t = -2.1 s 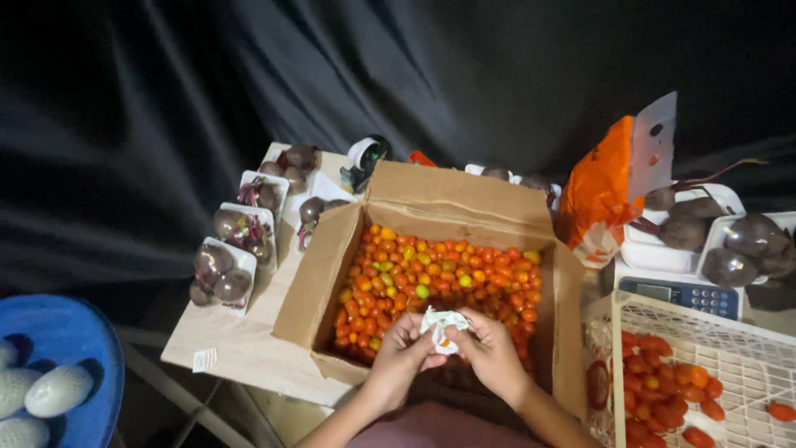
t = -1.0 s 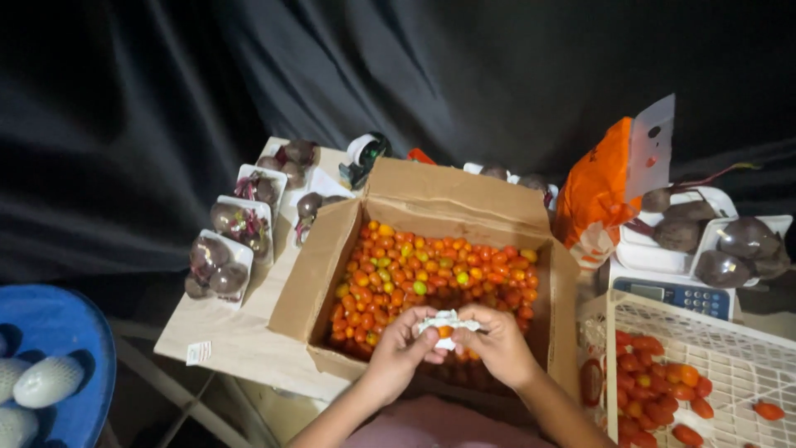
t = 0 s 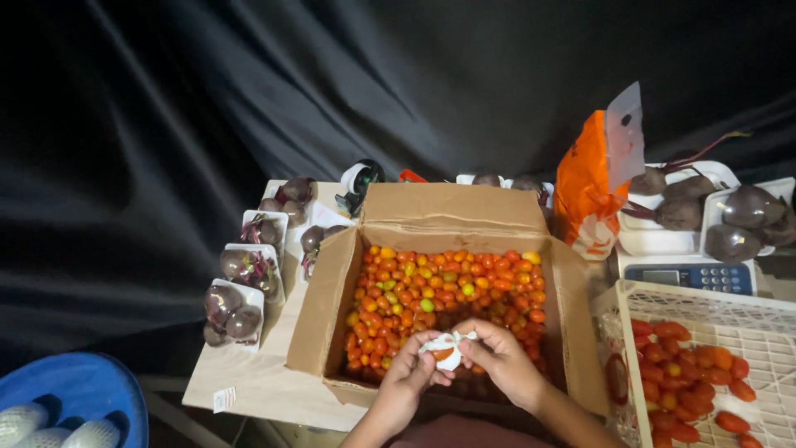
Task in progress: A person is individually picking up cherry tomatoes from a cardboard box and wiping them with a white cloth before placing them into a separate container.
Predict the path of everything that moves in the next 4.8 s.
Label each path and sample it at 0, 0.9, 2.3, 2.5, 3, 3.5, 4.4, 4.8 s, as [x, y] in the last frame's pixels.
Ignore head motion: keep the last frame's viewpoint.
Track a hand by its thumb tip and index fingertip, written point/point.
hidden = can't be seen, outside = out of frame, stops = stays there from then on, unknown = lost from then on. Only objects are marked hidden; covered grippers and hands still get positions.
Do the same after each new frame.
crumpled white cloth: [445, 348] [451, 329] [452, 342] [445, 342] [450, 349] [445, 356] [453, 350] [460, 347]
orange-red cherry tomato: [442, 353] [442, 334] [449, 345] [438, 351] [450, 357] [448, 343] [453, 342] [463, 345]
left hand: [432, 355]/[441, 340] [440, 339]/[444, 331] [450, 342]/[448, 332] [454, 352]/[434, 345] [445, 361]/[437, 348] [437, 344]/[439, 343] [458, 352]/[447, 347] [460, 353]/[456, 342]
right hand: [458, 344]/[453, 344] [458, 336]/[456, 333] [465, 338]/[463, 331] [461, 342]/[457, 333] [465, 339]/[466, 346] [447, 360]/[438, 328] [474, 333]/[464, 335] [473, 347]/[473, 337]

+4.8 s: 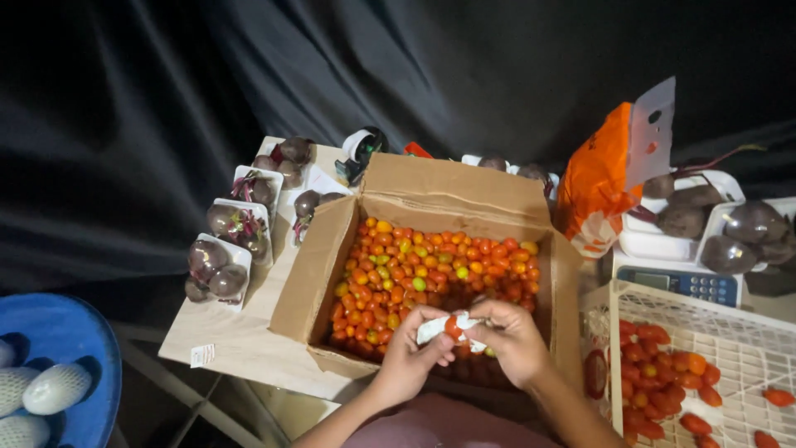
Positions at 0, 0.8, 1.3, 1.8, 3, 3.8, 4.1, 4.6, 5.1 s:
crumpled white cloth: [450, 329] [443, 330] [454, 329] [458, 326] [388, 309] [352, 312] [357, 310] [365, 308] [422, 301]
orange-red cherry tomato: [454, 327] [439, 336] [451, 339] [445, 332] [625, 311] hidden hidden hidden hidden
left hand: [451, 336]/[447, 324] [447, 343]/[438, 330] [449, 346]/[437, 314] [438, 339]/[442, 320] [384, 314]/[389, 314] [356, 313]/[361, 310] [361, 309]/[364, 291] [361, 305]/[368, 305] [413, 287]/[440, 291]
right hand: [463, 330]/[464, 320] [451, 329]/[445, 325] [457, 331]/[453, 319] [462, 330]/[459, 318] [616, 315]/[629, 310] [511, 278]/[505, 264] [484, 261]/[475, 249] [470, 250]/[478, 240] [450, 314]/[443, 301]

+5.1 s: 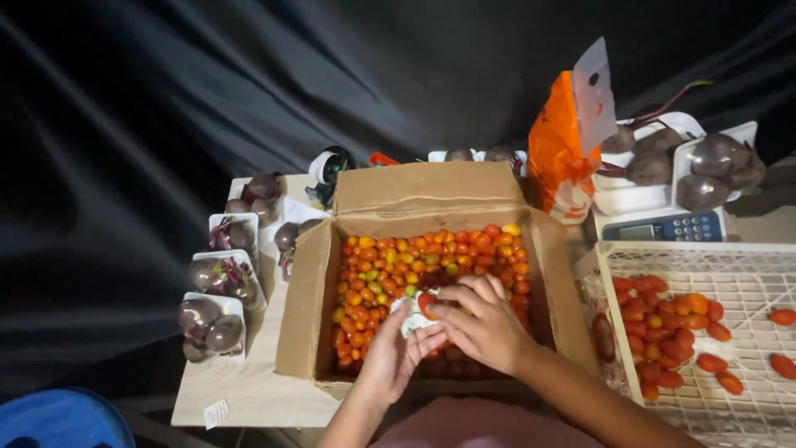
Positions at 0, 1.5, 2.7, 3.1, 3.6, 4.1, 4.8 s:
crumpled white cloth: [414, 312] [422, 323] [423, 328] [423, 334] [401, 335] [416, 340] [421, 351]
oblong red cherry tomato: [428, 305] [440, 338] [437, 320] [435, 327] [427, 337] [435, 331] [436, 358]
left hand: [402, 302]/[430, 299] [423, 321]/[426, 325] [430, 323]/[437, 325] [426, 328]/[432, 327] [412, 361]/[408, 335] [417, 332]/[420, 327] [445, 372]/[446, 366]
right hand: [442, 321]/[432, 309] [439, 353]/[431, 324] [442, 335]/[436, 306] [437, 347]/[431, 314] [434, 353]/[426, 324] [441, 340]/[437, 321] [428, 366]/[446, 365]

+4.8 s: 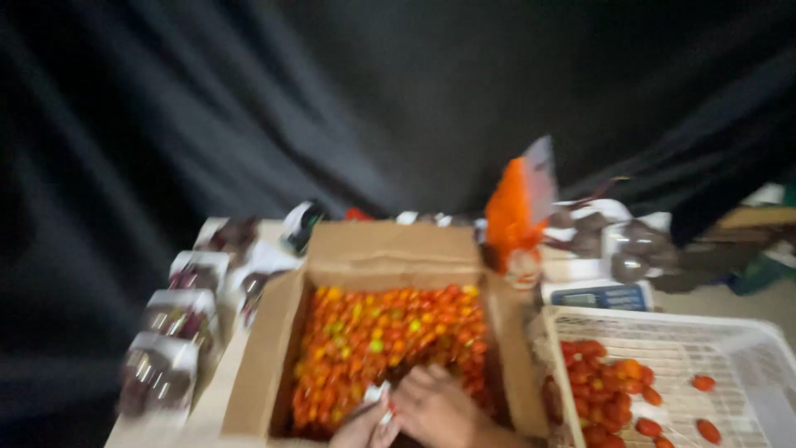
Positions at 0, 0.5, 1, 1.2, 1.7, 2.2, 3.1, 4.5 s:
crumpled white cloth: [378, 401] [385, 412] [391, 422] [402, 403] [401, 378] [391, 378] [382, 378] [384, 379]
oblong red cherry tomato: [393, 406] [400, 411] [407, 416] [409, 404] [412, 367] [405, 366] [394, 384] [403, 371]

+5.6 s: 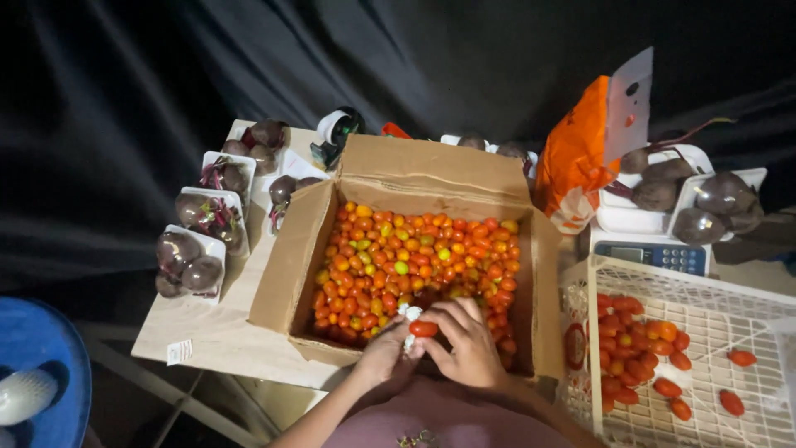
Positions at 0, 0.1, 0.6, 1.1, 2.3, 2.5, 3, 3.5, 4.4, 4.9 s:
crumpled white cloth: [409, 326] [408, 325] [407, 329] [347, 298] [356, 309] [383, 298] [408, 293] [409, 306] [423, 318] [441, 322]
small orange-red cherry tomato: hidden hidden hidden hidden [492, 247] [428, 273] [425, 290] [415, 301] [448, 316] [450, 319]
left hand: [421, 344]/[428, 325] [412, 319]/[411, 314] [412, 324]/[409, 322] [335, 289]/[349, 285] [342, 303]/[354, 297] [367, 288]/[381, 283] [417, 309]/[416, 282] [406, 306]/[411, 285] [436, 319]/[432, 318] [442, 321]/[450, 314]
right hand: [417, 339]/[423, 318] [426, 330]/[423, 312] [428, 336]/[437, 326] [620, 325]/[630, 325] [492, 247]/[489, 233] [436, 282]/[432, 261] [431, 301]/[429, 284] [427, 335]/[424, 296] [451, 328]/[451, 312] [454, 329]/[448, 306]

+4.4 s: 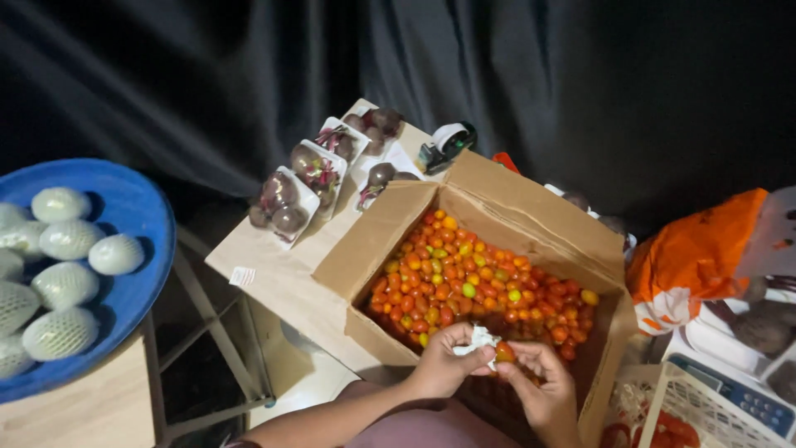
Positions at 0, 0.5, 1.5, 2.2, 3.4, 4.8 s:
crumpled white cloth: [479, 345] [491, 356] [477, 355] [471, 354] [481, 348] [471, 354]
small orange-red cherry tomato: [504, 353] [503, 358] [492, 361] [494, 359] [502, 355] [494, 367]
right hand: [501, 367]/[507, 352] [508, 368]/[509, 344] [490, 369]/[497, 350] [501, 368]/[498, 344] [506, 366]/[504, 345] [492, 380]/[493, 354]

